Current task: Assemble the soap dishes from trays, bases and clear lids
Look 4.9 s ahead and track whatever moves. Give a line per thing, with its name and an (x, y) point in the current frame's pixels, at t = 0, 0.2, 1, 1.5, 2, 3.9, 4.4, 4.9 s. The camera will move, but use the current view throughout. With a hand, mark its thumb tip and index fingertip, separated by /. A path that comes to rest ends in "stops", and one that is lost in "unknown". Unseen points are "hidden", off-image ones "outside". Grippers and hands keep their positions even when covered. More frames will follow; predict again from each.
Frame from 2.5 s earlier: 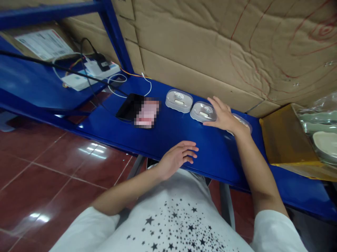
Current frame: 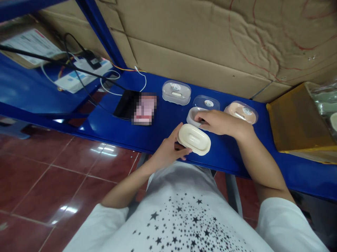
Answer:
clear lid with sticker: (176, 90) (176, 90) (166, 112) (177, 97) (180, 97) stops
gray slotted tray: (176, 93) (176, 93) (166, 119) (166, 119) (162, 118) (173, 111) stops
cream soap dish base: hidden hidden (165, 127) (165, 129) (167, 129) (166, 134) stops
gray slotted tray: (197, 116) (198, 117) (204, 119) stops
clear lid with sticker: (242, 112) (242, 112) (242, 112) (242, 112) (242, 112) (242, 112) (247, 106) (227, 123)
peach slotted tray: (241, 115) (241, 115) (241, 115) (241, 115) (241, 115) (241, 115) (241, 107) (210, 146)
cream soap dish base: hidden hidden hidden hidden hidden hidden (236, 112) (207, 148)
left hand: (192, 150)/(180, 124) (192, 150)/(183, 127) (146, 114)/(167, 111) (150, 118)/(164, 113) (155, 117)/(167, 115) (164, 145)/(145, 134) (198, 158)/(194, 139) (205, 171)/(195, 130)
right hand: (201, 125)/(196, 125) (197, 120)/(193, 121) (171, 130)/(157, 103) (179, 110)/(174, 88) (165, 125)/(174, 128) (214, 134)/(208, 120) (234, 118)/(247, 94) (221, 140)/(223, 108)

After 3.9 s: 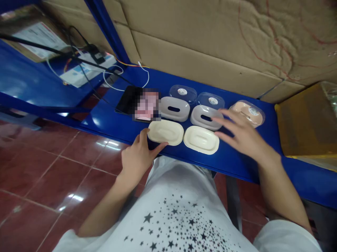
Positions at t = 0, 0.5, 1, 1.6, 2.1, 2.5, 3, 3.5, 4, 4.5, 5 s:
clear lid with sticker: (249, 113) (253, 106) (229, 124) (243, 113) stops
peach slotted tray: (247, 115) (246, 108) (207, 148) (201, 145) (197, 139) (210, 138) (242, 129) (239, 129) stops
cream soap dish base: hidden (241, 112) (207, 149) (201, 148) (202, 150) (203, 152) (211, 159) (210, 157) (236, 153) stops
left hand: (163, 143)/(146, 131) (197, 158)/(194, 139) (203, 174)/(196, 129) (195, 161)/(191, 128) (199, 157)/(188, 122) (200, 163)/(189, 122) (206, 182)/(205, 140) (206, 182)/(205, 139) (184, 155)/(191, 147) (159, 148)/(160, 135) (161, 142)/(159, 136)
right hand: (216, 135)/(210, 119) (238, 119)/(253, 94) (223, 141)/(226, 107) (236, 118)/(237, 102) (205, 157)/(197, 139) (217, 152)/(209, 140) (241, 141)/(239, 133) (214, 179)/(214, 166) (238, 171)/(234, 161) (194, 140)/(188, 135) (181, 116)/(178, 114)

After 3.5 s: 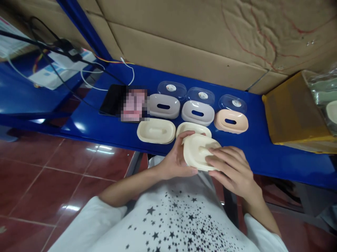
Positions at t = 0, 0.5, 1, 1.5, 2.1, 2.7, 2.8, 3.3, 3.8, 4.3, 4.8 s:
clear lid with sticker: (172, 90) (172, 90) (172, 90) (172, 90) (172, 90) (172, 90) (172, 90) (172, 90) (169, 90) (160, 113) (160, 133)
gray slotted tray: (163, 106) (163, 106) (163, 106) (162, 104) (154, 116) (154, 117) (154, 117) (157, 120) (157, 122) (156, 130) (159, 137)
cream soap dish base: (156, 131) (156, 131) (157, 131) (157, 130) (152, 127) (151, 131) (153, 132) (154, 133) (156, 124) (156, 132) (157, 140)
cream soap dish base: (202, 152) (229, 146) (224, 149) stops
left hand: (200, 177)/(197, 134) (177, 153)/(183, 144) (152, 148)/(152, 134) (153, 141)/(150, 135) (149, 129)/(136, 122) (135, 120)/(149, 116) (131, 120)/(152, 115) (131, 122)/(154, 117) (133, 121)/(151, 115) (132, 125)/(154, 123) (139, 131)/(159, 129)
right hand: (209, 173)/(207, 160) (231, 163)/(228, 153) (187, 136)/(181, 131) (172, 113)/(169, 111) (165, 126)/(161, 123) (168, 133)/(161, 129) (168, 131)/(162, 127) (171, 136)/(161, 132) (173, 101)/(165, 85) (164, 131)/(156, 103) (164, 152)/(156, 123)

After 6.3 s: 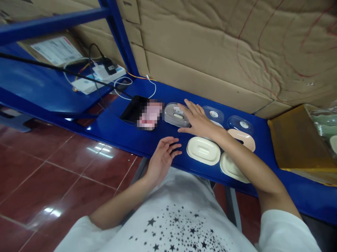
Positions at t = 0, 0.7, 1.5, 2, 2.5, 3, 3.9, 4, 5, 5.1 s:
clear lid with sticker: (213, 115) (213, 115) (213, 115) (213, 115) (213, 115) (211, 112) (199, 147) (198, 146) (209, 119) (209, 119)
gray slotted tray: (217, 126) (217, 126) (210, 124) (198, 142) (195, 144) (197, 147) (198, 149) (197, 148) (208, 122) (208, 122)
cream soap dish base: (203, 150) (205, 147) (196, 147) (191, 153) (195, 146) (197, 149) (198, 150) (197, 149) (208, 124) (208, 124)
left hand: (170, 143)/(171, 140) (175, 146)/(180, 141) (186, 134)/(195, 139) (185, 131)/(197, 137) (185, 134)/(191, 135) (188, 137)/(194, 138) (183, 133)/(200, 136) (183, 132)/(200, 137) (188, 136)/(199, 139) (189, 137)/(199, 139)
right hand: (180, 130)/(178, 105) (201, 158)/(193, 150) (218, 136)/(209, 129) (208, 161)/(194, 149) (205, 162)/(193, 154) (211, 122)/(210, 102) (205, 163)/(199, 137) (204, 163)/(200, 137) (217, 139)/(217, 121) (223, 156)/(220, 145)

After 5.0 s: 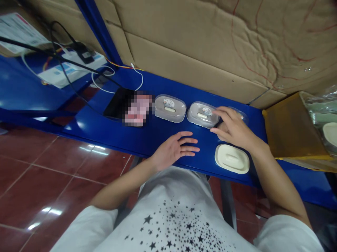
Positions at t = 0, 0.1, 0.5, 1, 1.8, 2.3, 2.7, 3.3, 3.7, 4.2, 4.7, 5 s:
clear lid with sticker: (240, 116) (240, 116) (240, 116) (240, 116) (240, 116) (235, 114) (230, 126) (197, 142) (195, 143) (200, 151) (238, 114) (236, 117)
peach slotted tray: (224, 128) (224, 128) (224, 128) (232, 130) (193, 151) (192, 149) (195, 150) (194, 147) (193, 147) (198, 154) (236, 117) (235, 120)
cream soap dish base: (232, 159) (232, 159) (222, 151) (194, 152) (194, 152) (192, 150) (194, 151) (194, 147) (193, 148) (197, 154) (236, 118) (234, 121)
left hand: (181, 132)/(192, 134) (181, 132)/(193, 134) (192, 145)/(203, 146) (177, 132)/(199, 138) (180, 134)/(197, 137) (178, 133)/(192, 134) (180, 134)/(194, 135) (182, 132)/(197, 132) (180, 131)/(199, 134) (182, 133)/(201, 139) (187, 138)/(198, 145) (188, 143)/(198, 148)
right hand: (212, 133)/(211, 114) (218, 150)/(215, 139) (215, 160)/(212, 159) (228, 144)/(229, 129) (198, 167)/(188, 161) (228, 124)/(229, 110) (225, 137)/(229, 115) (195, 162)/(198, 133) (189, 161)/(194, 135) (203, 172)/(198, 140) (234, 126)/(243, 103) (234, 132)/(241, 106)

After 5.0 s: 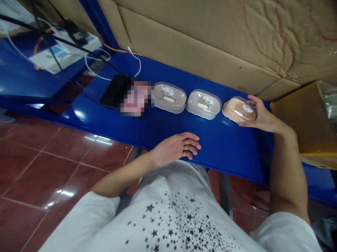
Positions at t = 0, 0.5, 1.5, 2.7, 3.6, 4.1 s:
clear lid with sticker: (169, 95) (169, 95) (167, 91) (172, 88) stops
gray slotted tray: (169, 99) (169, 99) (163, 120) (159, 107) (168, 105) (168, 105)
cream soap dish base: (169, 100) (169, 100) (163, 123) (164, 135) (161, 131) (161, 131)
clear lid with sticker: (204, 102) (204, 102) (204, 102) (204, 102) (206, 107) (206, 123)
gray slotted tray: (203, 106) (203, 106) (203, 106) (203, 106) (205, 111) (200, 140)
cream soap dish base: (202, 107) (202, 107) (202, 107) (202, 107) (204, 114) (200, 148)
left hand: (187, 135)/(197, 140) (185, 136)/(192, 138) (140, 112)/(162, 112) (155, 143)/(154, 133) (196, 172)/(206, 155) (194, 150)/(199, 130)
right hand: (237, 125)/(247, 97) (177, 116)/(172, 82) (164, 104)/(165, 81) (162, 119)/(160, 115) (202, 120)/(200, 92) (203, 145)/(189, 104)

